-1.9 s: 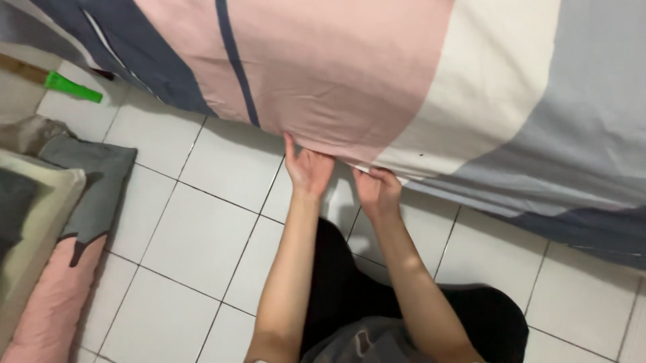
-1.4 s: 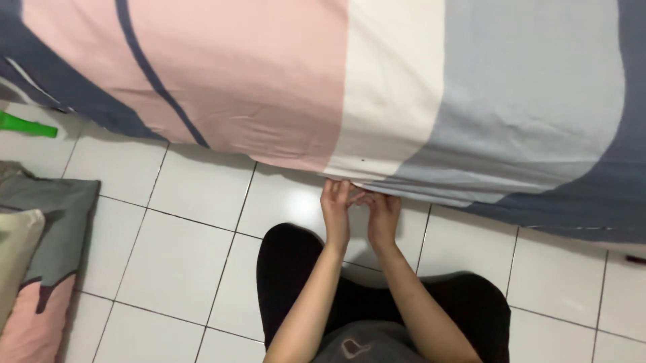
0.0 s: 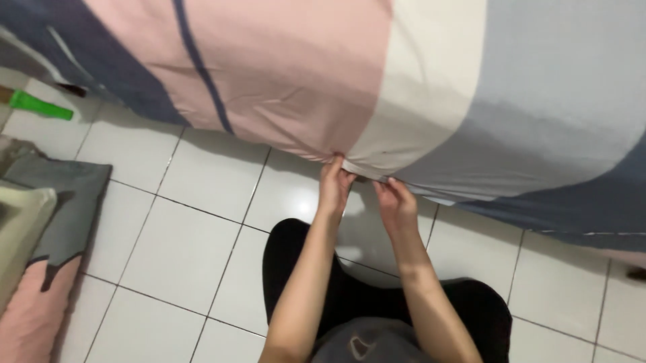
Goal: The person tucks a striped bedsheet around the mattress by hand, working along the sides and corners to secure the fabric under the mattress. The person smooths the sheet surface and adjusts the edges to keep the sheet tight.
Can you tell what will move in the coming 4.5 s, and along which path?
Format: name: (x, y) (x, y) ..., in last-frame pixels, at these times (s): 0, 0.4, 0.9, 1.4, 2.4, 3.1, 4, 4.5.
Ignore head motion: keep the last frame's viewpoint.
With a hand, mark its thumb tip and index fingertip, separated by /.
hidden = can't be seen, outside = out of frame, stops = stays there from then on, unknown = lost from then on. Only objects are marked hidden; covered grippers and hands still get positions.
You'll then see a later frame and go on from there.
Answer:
striped pink, blue and white bedsheet: (373, 96) (370, 88) (360, 70) (372, 42) (292, 33) (181, 34) (162, 13) (162, 10)
left hand: (339, 156)/(349, 150) (304, 147)/(318, 134) (316, 139)/(319, 132) (325, 140)/(334, 135) (134, 96)/(146, 106) (105, 75)/(117, 92) (59, 70)/(85, 82) (67, 85)/(85, 104)
right hand: (393, 181)/(387, 170) (406, 173)/(399, 163) (395, 170)/(382, 157) (337, 160)/(327, 149) (228, 126)/(217, 121) (158, 102)/(149, 109) (114, 99)/(116, 108) (121, 99)/(121, 119)

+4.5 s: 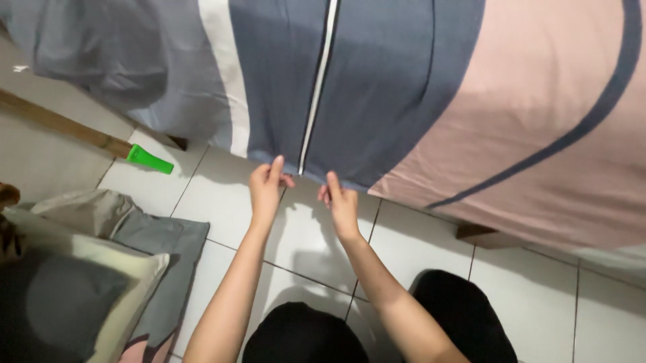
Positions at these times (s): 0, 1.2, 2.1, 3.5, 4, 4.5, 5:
striped pink, blue and white bedsheet: (394, 96) (390, 91) (371, 67) (343, 73) (353, 79) (366, 73) (366, 73)
left hand: (279, 158)/(284, 175) (320, 138)/(339, 129) (227, 117)/(239, 131) (245, 137)/(267, 149) (243, 138)/(258, 151) (264, 120)/(281, 105) (268, 103)/(296, 95)
right hand: (332, 173)/(322, 191) (361, 162)/(352, 131) (280, 130)/(271, 143) (294, 154)/(280, 168) (299, 153)/(289, 161) (343, 149)/(337, 131) (345, 140)/(325, 106)

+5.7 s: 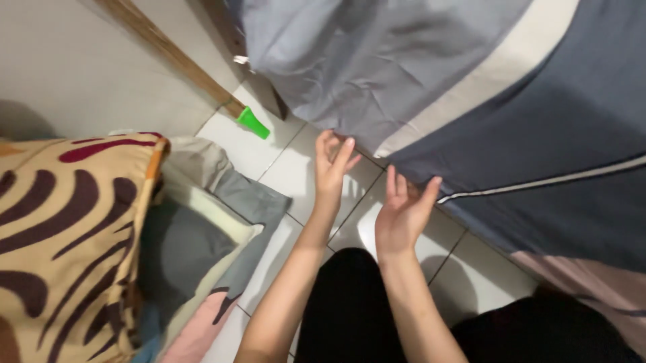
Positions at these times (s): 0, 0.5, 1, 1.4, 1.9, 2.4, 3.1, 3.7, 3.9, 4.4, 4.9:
striped pink, blue and white bedsheet: (485, 116) (466, 122) (431, 114) (428, 113) (422, 108) (419, 112) (431, 109) (432, 106) (438, 105) (427, 105) (417, 101)
left hand: (350, 142)/(338, 130) (286, 72)/(255, 75) (245, 108)/(239, 101) (195, 109)/(199, 91) (216, 101)/(216, 109) (236, 103)/(240, 102) (239, 124)/(236, 105) (239, 93)/(238, 103) (242, 105)/(239, 110) (239, 100)/(238, 106) (222, 113)/(216, 99)
right hand: (441, 181)/(423, 159) (358, 153)/(347, 152) (297, 143)/(285, 138) (295, 117)/(265, 109) (278, 137)/(271, 140) (243, 147)/(230, 153) (284, 133)/(275, 136) (283, 143)/(279, 141) (290, 150)/(284, 155) (296, 139)/(287, 132) (289, 145)/(272, 126)

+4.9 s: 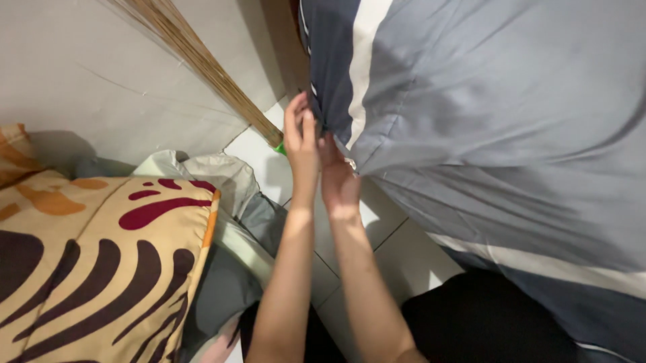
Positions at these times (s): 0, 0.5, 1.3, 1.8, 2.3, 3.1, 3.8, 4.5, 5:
striped pink, blue and white bedsheet: (495, 136) (484, 128) (462, 123) (453, 121) (454, 117) (469, 129) (458, 130) (483, 160) (502, 171)
left hand: (306, 113)/(302, 100) (311, 98)/(303, 101) (309, 116)/(320, 106) (324, 106)/(337, 99) (318, 102)/(333, 93) (306, 97)/(306, 105) (305, 107)/(319, 90) (345, 161)/(353, 161) (345, 168)/(344, 171)
right hand: (352, 154)/(338, 134) (350, 154)/(344, 143) (349, 146)/(347, 132) (355, 144)/(355, 127) (349, 149)/(347, 139) (342, 134)/(337, 130) (352, 148)/(350, 133) (369, 178)/(364, 174) (367, 185)/(358, 190)

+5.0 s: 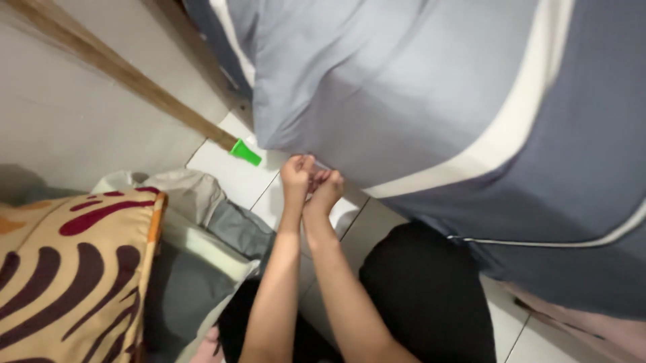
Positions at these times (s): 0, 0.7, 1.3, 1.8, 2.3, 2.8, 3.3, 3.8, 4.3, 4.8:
striped pink, blue and white bedsheet: (464, 126) (457, 135) (460, 141) (458, 147) (446, 148) (452, 155) (457, 157) (458, 156) (508, 176) outside
left hand: (311, 157)/(311, 160) (272, 132)/(274, 131) (288, 140)/(318, 136) (312, 150)/(325, 161) (372, 192)/(364, 203) (359, 186)/(376, 188) (345, 180)/(371, 202) (349, 204)/(378, 199) (382, 204)/(389, 199) (595, 251)/(595, 215)
right hand: (334, 170)/(325, 177) (332, 172)/(325, 170) (354, 186)/(354, 167) (360, 189)/(363, 181) (422, 221)/(417, 196) (426, 229)/(416, 202) (429, 228)/(412, 196) (431, 238)/(409, 215) (426, 243)/(412, 220) (640, 240)/outside

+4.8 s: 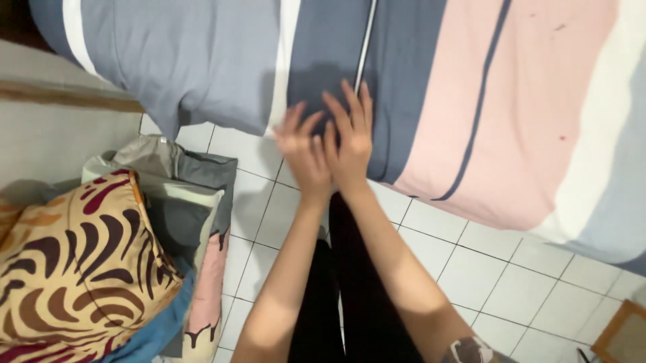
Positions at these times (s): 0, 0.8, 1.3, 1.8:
striped pink, blue and white bedsheet: (394, 96) (398, 105) (397, 118) (374, 127)
left hand: (320, 136)/(315, 114) (330, 158)/(312, 133) (363, 166)/(358, 136) (255, 147)/(244, 117)
right hand: (336, 122)/(331, 98) (406, 150)/(422, 124) (375, 154)/(400, 125) (262, 156)/(259, 123)

